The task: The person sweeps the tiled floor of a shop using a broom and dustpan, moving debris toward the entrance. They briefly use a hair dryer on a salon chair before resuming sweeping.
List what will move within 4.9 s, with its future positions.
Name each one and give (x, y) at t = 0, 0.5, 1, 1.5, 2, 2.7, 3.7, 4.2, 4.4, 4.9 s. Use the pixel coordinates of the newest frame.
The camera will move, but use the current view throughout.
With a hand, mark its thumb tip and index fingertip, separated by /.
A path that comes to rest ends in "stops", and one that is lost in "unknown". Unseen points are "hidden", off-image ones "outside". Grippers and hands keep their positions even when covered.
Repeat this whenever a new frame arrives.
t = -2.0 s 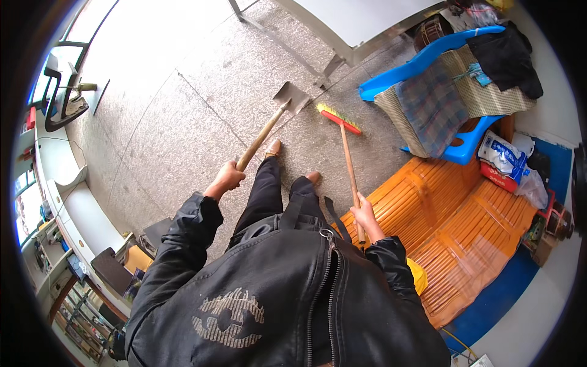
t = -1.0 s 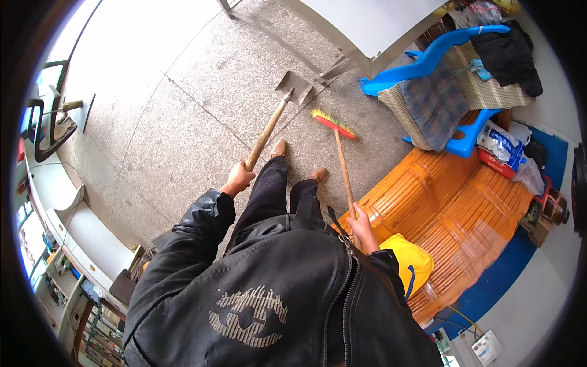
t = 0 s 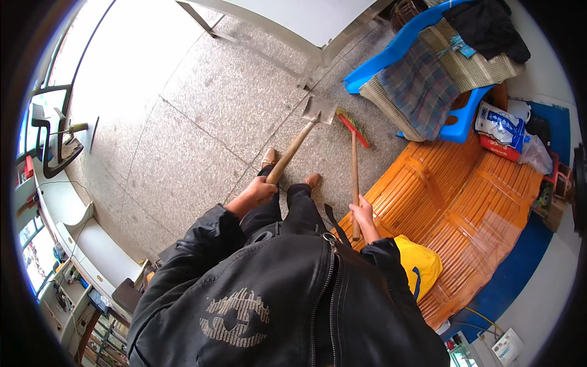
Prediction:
red and yellow broom with wooden handle: (355, 165) (364, 160) (375, 179) (374, 189) (368, 179) (332, 132) (337, 182) (354, 163) (343, 200) (381, 164)
metal shovel dustpan with wooden handle: (299, 139) (326, 129) (339, 132) (340, 135) (326, 137) (250, 180) (221, 148) (255, 156) (261, 159) (272, 160)
left hand: (277, 188)/(274, 188) (329, 171)/(326, 173) (351, 172)/(348, 174) (354, 175)/(351, 176) (325, 180)/(324, 182) (240, 227)/(237, 227) (199, 193)/(196, 193) (217, 200)/(213, 199) (226, 201)/(222, 200) (234, 202)/(229, 202)
right hand: (350, 205)/(360, 193) (369, 207)/(373, 197) (377, 222)/(378, 213) (375, 234)/(376, 224) (370, 234)/(373, 222) (337, 179)/(343, 163) (357, 243)/(362, 228) (350, 219)/(354, 207) (345, 263)/(350, 251) (368, 209)/(374, 199)

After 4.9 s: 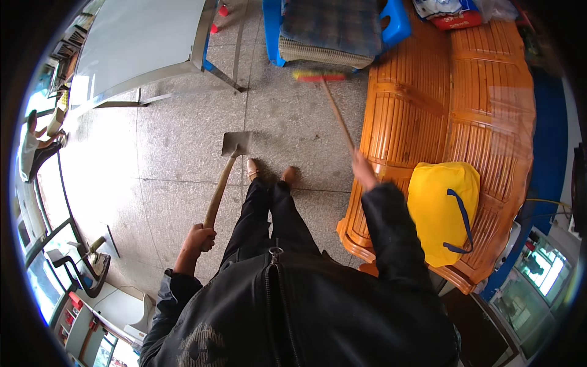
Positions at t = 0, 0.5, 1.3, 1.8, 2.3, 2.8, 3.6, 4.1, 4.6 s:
red and yellow broom with wooden handle: (336, 108) (354, 146) (308, 245) (255, 187) (292, 289) (317, 262) (325, 298) (329, 327) (366, 300)
metal shovel dustpan with wooden handle: (224, 178) (237, 174) (201, 204) (172, 220) (193, 220) (240, 249) (295, 297) (320, 306) (348, 303)
left hand: (214, 233)/(211, 235) (226, 224)/(224, 225) (184, 241)/(183, 243) (162, 255)/(160, 256) (172, 250)/(170, 249) (204, 274)/(202, 271) (259, 307)/(256, 305) (290, 312)/(288, 311) (325, 313)/(324, 310)
right hand: (354, 159)/(354, 146) (367, 215)/(370, 205) (303, 294)/(307, 285) (271, 245)/(277, 235) (290, 328)/(291, 322) (306, 295)/(308, 290) (304, 319)/(307, 315) (299, 347)/(302, 344) (345, 321)/(350, 316)

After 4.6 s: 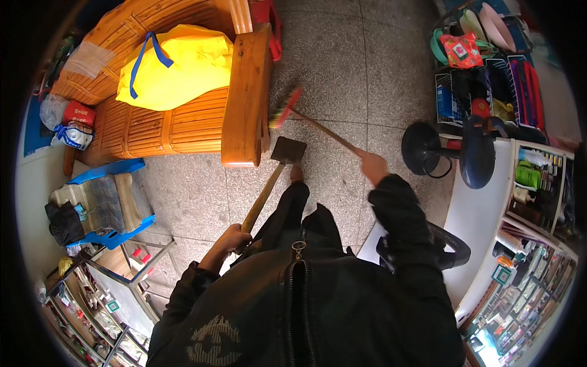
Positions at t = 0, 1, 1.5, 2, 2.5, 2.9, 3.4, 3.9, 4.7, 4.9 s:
red and yellow broom with wooden handle: (318, 126) (395, 45) outside outside outside outside (423, 1) (420, 25) (421, 87) (426, 85)
metal shovel dustpan with wooden handle: (269, 186) (303, 60) (293, 14) outside outside outside outside outside outside outside
left hand: (250, 238)/(248, 239) (297, 99)/(293, 102) (286, 35)/(279, 43) (281, 6)/(276, 14) outside outside outside outside outside outside
right hand: (365, 159)/(356, 150) (440, 68)/(435, 63) (357, 3)/(355, 4) outside outside (447, 15)/(444, 16) (427, 12)/(427, 14) (417, 24)/(418, 31) (406, 95)/(406, 99) (408, 87)/(410, 93)

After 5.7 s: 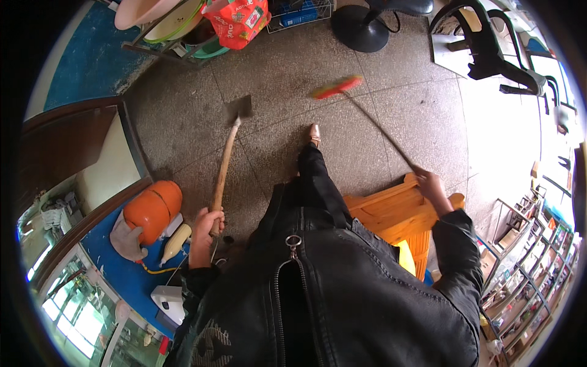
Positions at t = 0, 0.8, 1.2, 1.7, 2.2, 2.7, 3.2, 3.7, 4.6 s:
red and yellow broom with wooden handle: (372, 120) (430, 141) (464, 124) (447, 93) (476, 78) (478, 114) (480, 126) (514, 150) (524, 144)
metal shovel dustpan with wooden handle: (227, 154) (315, 129) (382, 107) (399, 72) (428, 59) (452, 73) (466, 77) (477, 84) (502, 94)
left hand: (220, 213)/(220, 211) (290, 179)/(289, 178) (358, 146)/(354, 145) (383, 103)/(379, 101) (417, 78)/(411, 74) (447, 86)/(445, 83) (464, 83)/(463, 81) (477, 87)/(477, 87) (503, 93)/(497, 88)
right hand: (416, 177)/(411, 163) (467, 175)/(461, 169) (480, 170)/(480, 163) (472, 136)/(467, 129) (489, 114)/(486, 113) (491, 156)/(488, 153) (495, 161)/(492, 155) (520, 176)/(519, 173) (530, 158)/(530, 159)

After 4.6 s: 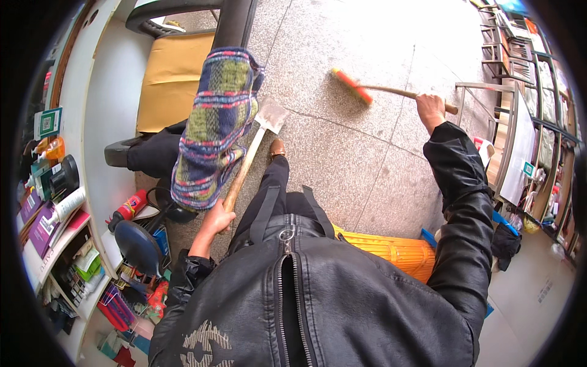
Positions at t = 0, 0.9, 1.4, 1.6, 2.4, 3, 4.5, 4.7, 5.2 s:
red and yellow broom with wooden handle: (390, 90) (429, 81) (441, 141) (427, 144) (444, 76) (468, 127) (493, 97) (489, 84) (497, 72)
metal shovel dustpan with wooden handle: (250, 154) (281, 132) (348, 69) (356, 54) (374, 11) (434, 29) (459, 28) (456, 21) (458, 15)
left hand: (232, 215)/(226, 207) (272, 191)/(268, 192) (324, 111)/(320, 111) (334, 90)/(329, 90) (350, 17)/(344, 14) (418, 20)/(413, 17) (454, 23)/(450, 21) (453, 17)/(449, 15) (455, 12)/(451, 10)
right hand: (423, 101)/(424, 101) (463, 98)/(460, 98) (473, 162)/(467, 158) (450, 148)/(449, 150) (463, 136)/(462, 136) (465, 129)/(461, 129) (492, 103)/(490, 104) (485, 84)/(486, 86) (499, 80)/(498, 81)

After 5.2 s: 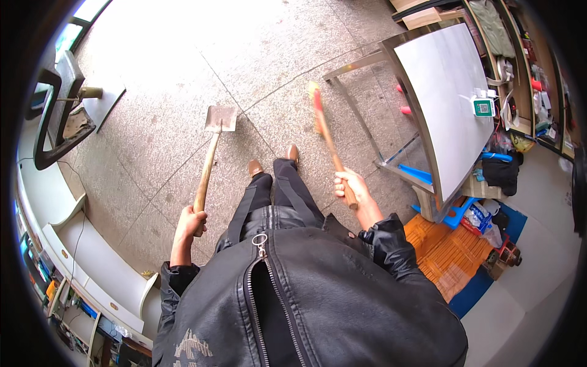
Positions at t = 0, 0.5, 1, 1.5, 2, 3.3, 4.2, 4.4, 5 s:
red and yellow broom with wooden handle: (329, 142) (307, 97) (343, 43) (337, 14) outside (209, 36) (188, 51) (212, 93) (184, 85)
metal shovel dustpan with wooden handle: (210, 155) (235, 126) (255, 82) (236, 53) (210, 28) (293, 77) (342, 92) (335, 86) (313, 92)
left hand: (204, 215)/(201, 213) (225, 185)/(221, 185) (243, 139)/(239, 141) (232, 102)/(229, 104) (207, 61)/(205, 66) (335, 58)/(338, 57) (371, 72)/(372, 68) (363, 64)/(364, 62) (339, 74)/(339, 68)
right hand: (338, 172)/(337, 172) (299, 123)/(300, 119) (332, 65)/(334, 64) (347, 36)/(348, 37) outside outside/(228, 1) (171, 7)/(170, 13) (184, 33)/(185, 47) (158, 33)/(156, 45)

